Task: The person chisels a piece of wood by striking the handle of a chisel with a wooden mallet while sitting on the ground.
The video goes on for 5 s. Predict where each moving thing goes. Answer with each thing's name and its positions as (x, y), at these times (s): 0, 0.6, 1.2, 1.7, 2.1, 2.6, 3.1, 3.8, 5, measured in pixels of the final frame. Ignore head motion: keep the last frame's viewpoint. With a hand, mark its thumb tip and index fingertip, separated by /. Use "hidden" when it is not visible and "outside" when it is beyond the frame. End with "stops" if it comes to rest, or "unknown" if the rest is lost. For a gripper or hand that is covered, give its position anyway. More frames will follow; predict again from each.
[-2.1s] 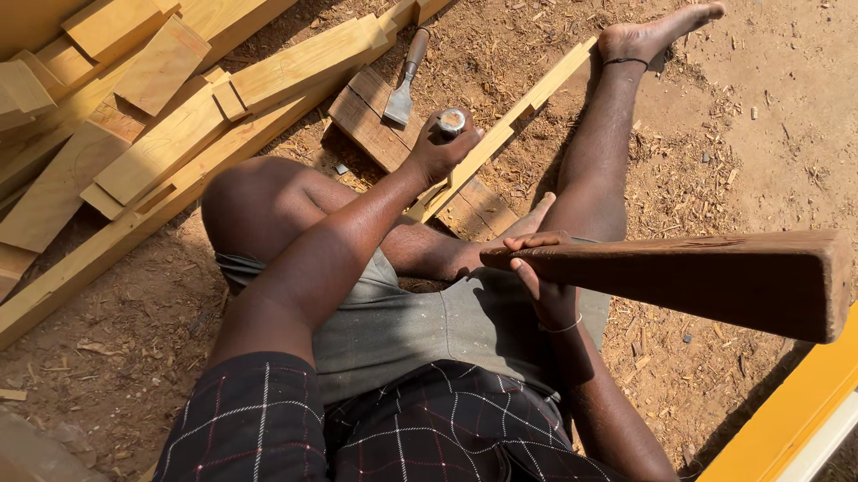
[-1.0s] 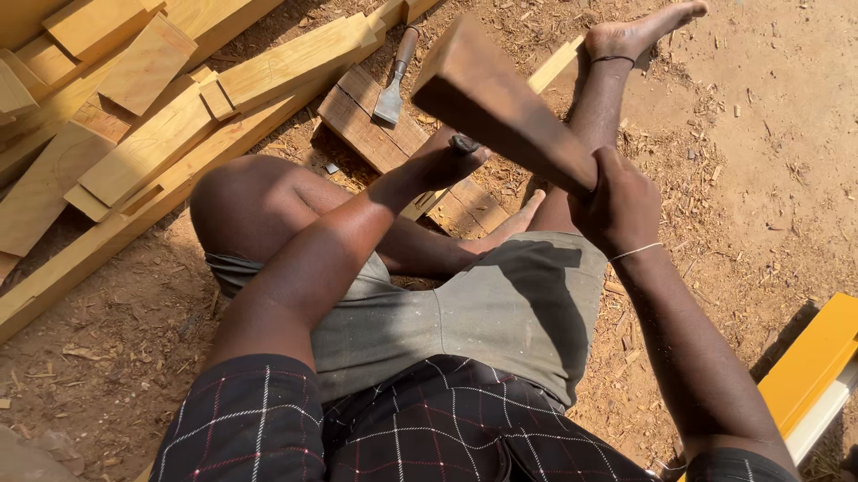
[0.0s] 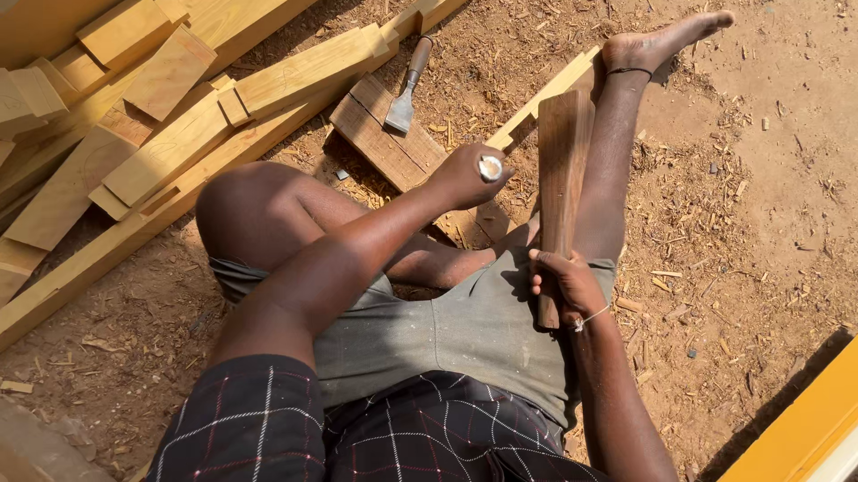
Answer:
wooden mallet: (560, 194) (570, 199) (598, 181) (751, 215) (570, 179) (573, 180) (564, 196) (561, 196) (744, 259)
chisel with metal-ringed handle: (485, 171) (522, 152) (425, 158) (459, 171) (484, 179) (504, 172) (427, 220) (433, 141) (439, 189)
left hand: (511, 175)/(488, 181) (513, 169)/(507, 168) (458, 144)/(446, 160) (485, 178)/(470, 181) (500, 182)/(488, 182) (507, 187)/(503, 184) (422, 236)/(433, 214) (448, 150)/(446, 123) (465, 200)/(449, 199)
right hand: (535, 253)/(541, 255) (562, 236)/(553, 242) (546, 259)/(550, 264) (627, 204)/(651, 201) (539, 248)/(546, 247) (562, 230)/(553, 236) (555, 230)/(547, 234) (551, 230)/(545, 235) (707, 239)/(688, 242)

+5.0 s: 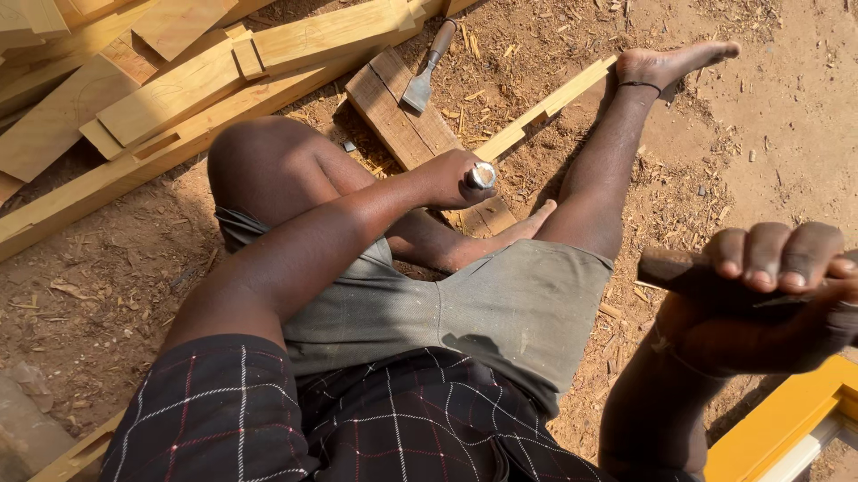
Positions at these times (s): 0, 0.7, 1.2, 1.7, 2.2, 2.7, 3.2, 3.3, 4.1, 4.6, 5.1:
wooden mallet: (791, 288) outside (528, 195) (548, 203) (571, 202) (514, 210) (530, 200) (495, 215) (502, 213) (497, 201) (546, 201)
chisel with metal-ringed handle: (477, 178) (466, 188) (499, 159) (510, 189) (490, 200) (494, 196) (494, 196) (494, 196) (494, 196) (494, 196) (506, 161)
left hand: (495, 194)/(478, 190) (482, 207)/(464, 200) (514, 168)/(490, 156) (515, 190)/(487, 199) (508, 199)/(484, 213) (433, 121)/(449, 128) (360, 106)/(390, 110) (364, 103)/(391, 108) (358, 114)/(391, 120) (415, 148)/(426, 138) (490, 182)/(459, 180)
right hand: (757, 264)/(734, 265) (721, 222)/(757, 209) (498, 251)/(501, 254) (524, 243)/(527, 251) (542, 244)/(545, 251) (515, 302)/(526, 283) (513, 288)/(520, 276) (504, 309)/(508, 290) (511, 312)/(514, 279) (505, 304)/(507, 277) (528, 256)/(530, 254)

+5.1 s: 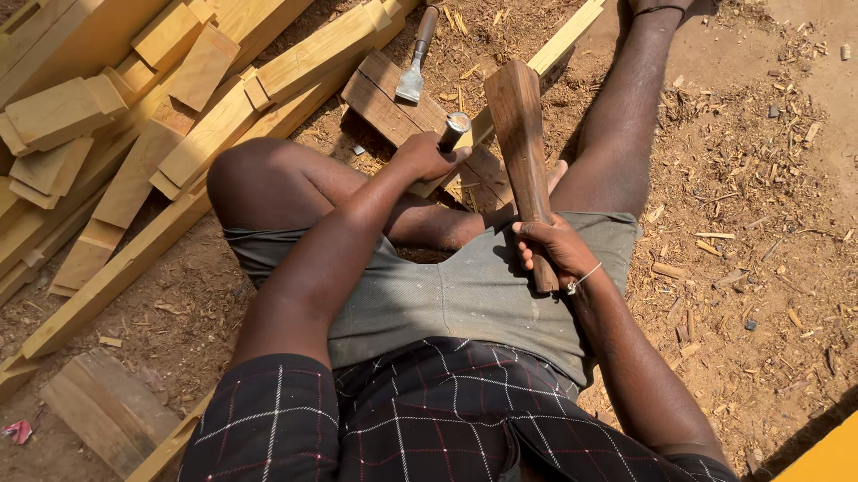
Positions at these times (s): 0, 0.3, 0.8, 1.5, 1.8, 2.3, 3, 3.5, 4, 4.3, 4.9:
wooden mallet: (526, 163) (519, 166) (518, 157) (660, 215) (654, 165) (669, 211) (537, 147) (566, 139) (683, 129) (590, 128) (640, 154)
chisel with metal-ringed handle: (449, 138) (472, 140) (433, 141) (397, 127) (414, 148) (409, 159) (407, 144) (355, 136) (417, 135) (427, 161) (453, 146)
left hand: (471, 156)/(445, 161) (488, 154)/(464, 159) (486, 164)/(459, 168) (464, 137)/(457, 134) (472, 162)/(462, 157) (473, 160)/(461, 160) (469, 138)/(460, 147) (439, 115)/(431, 136) (479, 143)/(467, 141) (482, 153)/(469, 158) (492, 154)/(485, 159)
right hand: (516, 226)/(522, 223) (516, 226)/(522, 223) (517, 224)/(512, 224) (545, 246)/(569, 219) (554, 179)/(583, 164) (593, 194)/(614, 196) (534, 245)/(556, 221) (537, 243)/(551, 217) (573, 158)/(602, 149) (557, 232)/(580, 211) (588, 219)/(592, 221)

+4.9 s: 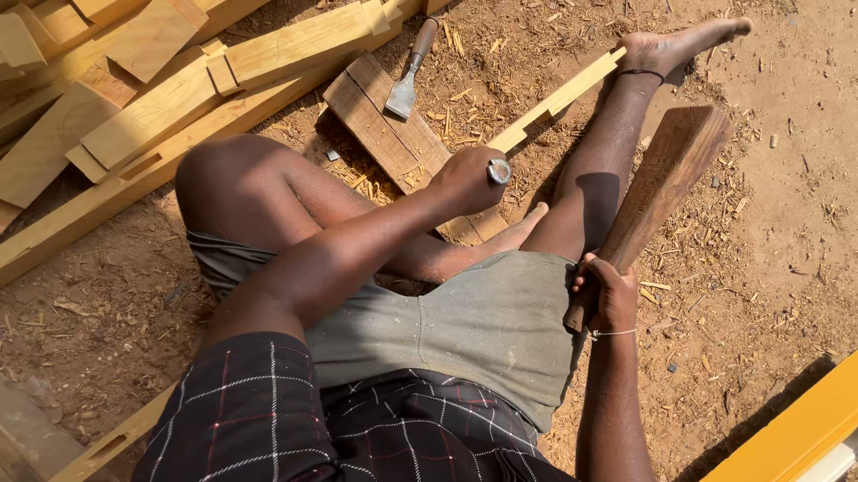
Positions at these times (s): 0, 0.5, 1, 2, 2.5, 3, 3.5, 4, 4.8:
wooden mallet: (649, 204) (704, 184) (573, 141) (606, 167) (619, 169) (792, 254) (515, 162) (503, 179) (613, 189)
chisel with metal-ringed handle: (493, 173) (513, 150) (510, 138) (559, 101) (441, 151) (469, 202) (442, 179) (452, 184) (469, 190)
left hand: (502, 175)/(493, 179) (527, 170)/(518, 163) (526, 153)/(516, 145) (553, 122)/(550, 117) (486, 155)/(459, 167) (478, 212)/(474, 198) (461, 196)/(458, 182) (470, 204)/(459, 190) (487, 185)/(482, 195)
right hand: (589, 257)/(591, 259) (612, 246)/(619, 240) (595, 232)/(614, 207) (591, 214)/(583, 214) (589, 225)/(583, 225) (776, 306)/(800, 275) (558, 226)/(581, 215) (566, 234)/(590, 219) (585, 232)/(585, 237)

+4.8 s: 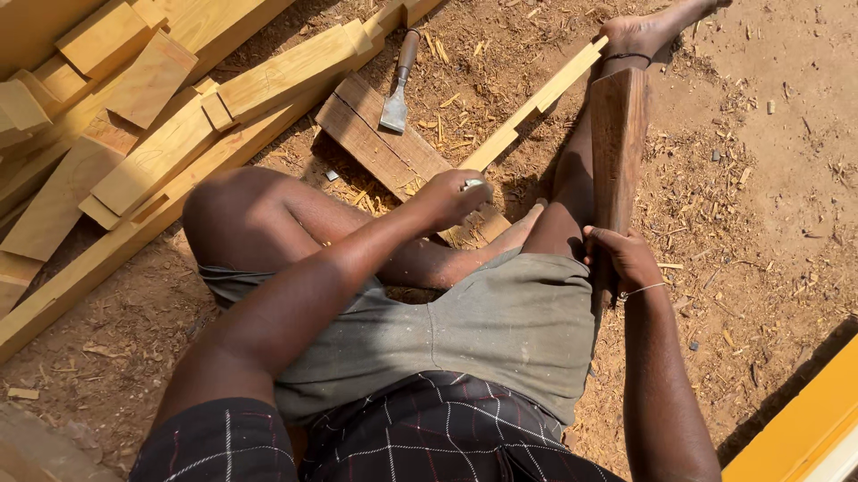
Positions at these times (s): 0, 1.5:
chisel with metal-ringed handle: (471, 187) (499, 120)
left hand: (487, 181)/(483, 191) (506, 148)/(503, 125)

